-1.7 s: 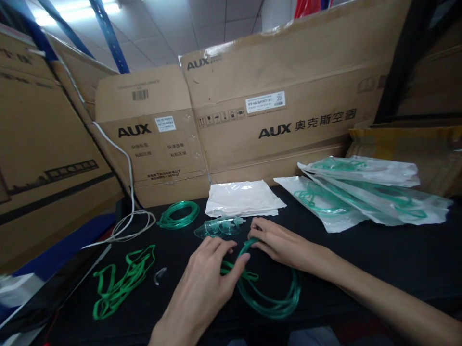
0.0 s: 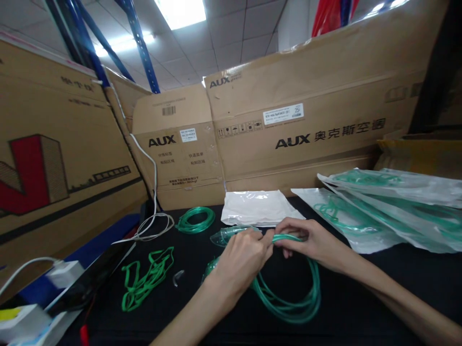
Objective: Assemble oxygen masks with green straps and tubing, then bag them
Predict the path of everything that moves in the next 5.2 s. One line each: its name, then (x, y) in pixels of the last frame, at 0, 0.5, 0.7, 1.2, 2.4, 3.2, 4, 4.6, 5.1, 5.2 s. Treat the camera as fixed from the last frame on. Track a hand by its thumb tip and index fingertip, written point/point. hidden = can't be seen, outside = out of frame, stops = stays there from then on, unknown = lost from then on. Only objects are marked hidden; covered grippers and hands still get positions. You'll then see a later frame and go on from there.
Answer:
coiled green tubing: (287, 279) (204, 201) (196, 208) (200, 217) stops
clear green oxygen mask: (211, 272) (211, 272) (211, 272) (211, 272) (211, 272) (259, 238) (264, 231) (271, 242) (273, 241) (274, 240)
green elastic strap: (265, 289) (265, 289) (265, 289) (265, 289) (265, 289) (272, 294) (267, 271) (270, 286) (269, 285) (266, 284)
left hand: (271, 246)/(275, 236) (196, 195)/(194, 200) (189, 205)/(185, 205) (195, 214)/(192, 214) (252, 222)/(250, 224) (246, 224)/(240, 230) (265, 245)/(265, 240) (261, 243)/(263, 254) (261, 247)/(260, 259) (259, 245)/(259, 258)
right hand: (276, 243)/(275, 239) (295, 205)/(282, 211) (291, 209)/(278, 216) (279, 225)/(275, 236) (265, 240)/(262, 239) (265, 239)/(262, 233) (268, 231)/(260, 226) (263, 260)/(251, 221) (271, 254)/(264, 236) (274, 249)/(267, 231)

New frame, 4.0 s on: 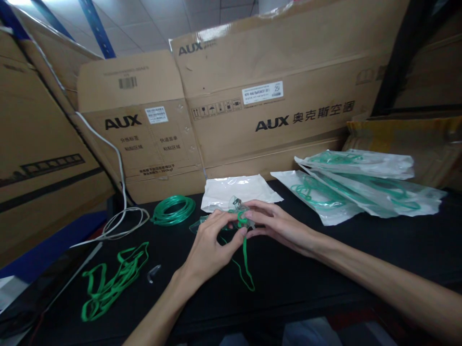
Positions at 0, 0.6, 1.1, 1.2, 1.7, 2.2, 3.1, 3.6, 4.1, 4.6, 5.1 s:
clear green oxygen mask: (240, 216) (247, 226) (250, 225) (251, 224) (250, 229) (256, 219) (258, 214) (257, 220) (256, 223) (258, 217) (255, 224)
green elastic strap: (245, 255) (248, 270) (247, 268) (244, 268) (243, 274) (234, 261) (224, 238) (224, 258) (225, 264) (234, 277) (221, 270)
left hand: (243, 229)/(244, 225) (239, 228)/(241, 238) (240, 232)/(239, 244) (238, 230)/(238, 243) (247, 236)/(248, 232) (240, 227)/(238, 233) (233, 218)/(237, 219) (241, 226)/(241, 231) (241, 229)/(240, 237) (243, 237)/(240, 248) (239, 229)/(241, 241)
right hand: (246, 216)/(239, 211) (241, 245)/(229, 207) (249, 238)/(243, 221) (253, 232)/(245, 215) (248, 240)/(238, 222) (258, 226)/(248, 214) (252, 219)/(249, 206) (250, 226)/(245, 213) (251, 228)/(244, 220) (253, 221)/(248, 212) (249, 229)/(243, 221)

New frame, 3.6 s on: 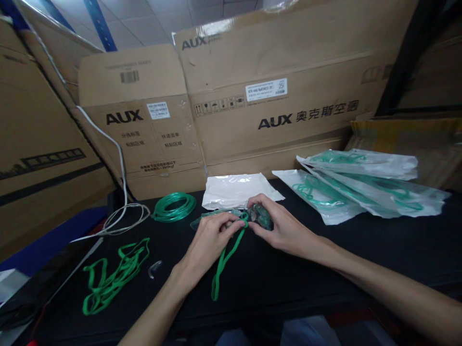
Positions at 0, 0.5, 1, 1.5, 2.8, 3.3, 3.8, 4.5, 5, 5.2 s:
clear green oxygen mask: (261, 217) (260, 220) (261, 214) (259, 221) (265, 211) (261, 216) (256, 226) (251, 233) (249, 242) (250, 242)
green elastic strap: (226, 255) (227, 260) (236, 274) (222, 266) (128, 239) (111, 260) hidden hidden hidden hidden
left hand: (243, 224)/(243, 228) (243, 226)/(242, 234) (245, 234)/(242, 245) (241, 226)/(243, 238) (135, 193)/(140, 199) (121, 246)/(122, 244) (159, 236)/(163, 227) (239, 232)/(242, 229) (244, 239)/(247, 237) (249, 242)/(250, 235)
right hand: (252, 223)/(248, 210) (253, 226)/(246, 217) (255, 219)/(251, 210) (251, 226)/(245, 218) (257, 212)/(251, 205) (254, 218)/(246, 210) (253, 232)/(236, 216) (247, 239)/(242, 233) (247, 250)/(235, 239) (247, 252)/(237, 239)

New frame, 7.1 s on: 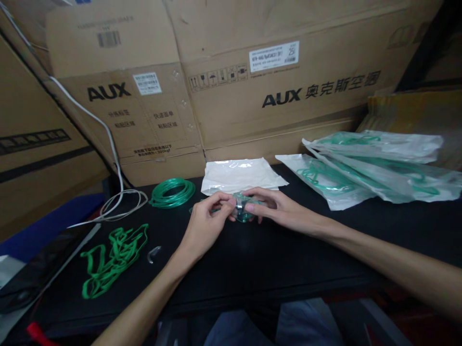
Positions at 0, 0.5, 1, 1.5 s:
clear green oxygen mask: (245, 209) (247, 233) (247, 238) (247, 240)
left hand: (236, 203)/(237, 207) (238, 242)/(240, 227) (239, 248)/(238, 232) (242, 243)/(236, 233)
right hand: (245, 211)/(239, 202) (245, 239)/(236, 224) (245, 244)/(236, 230) (243, 246)/(236, 242)

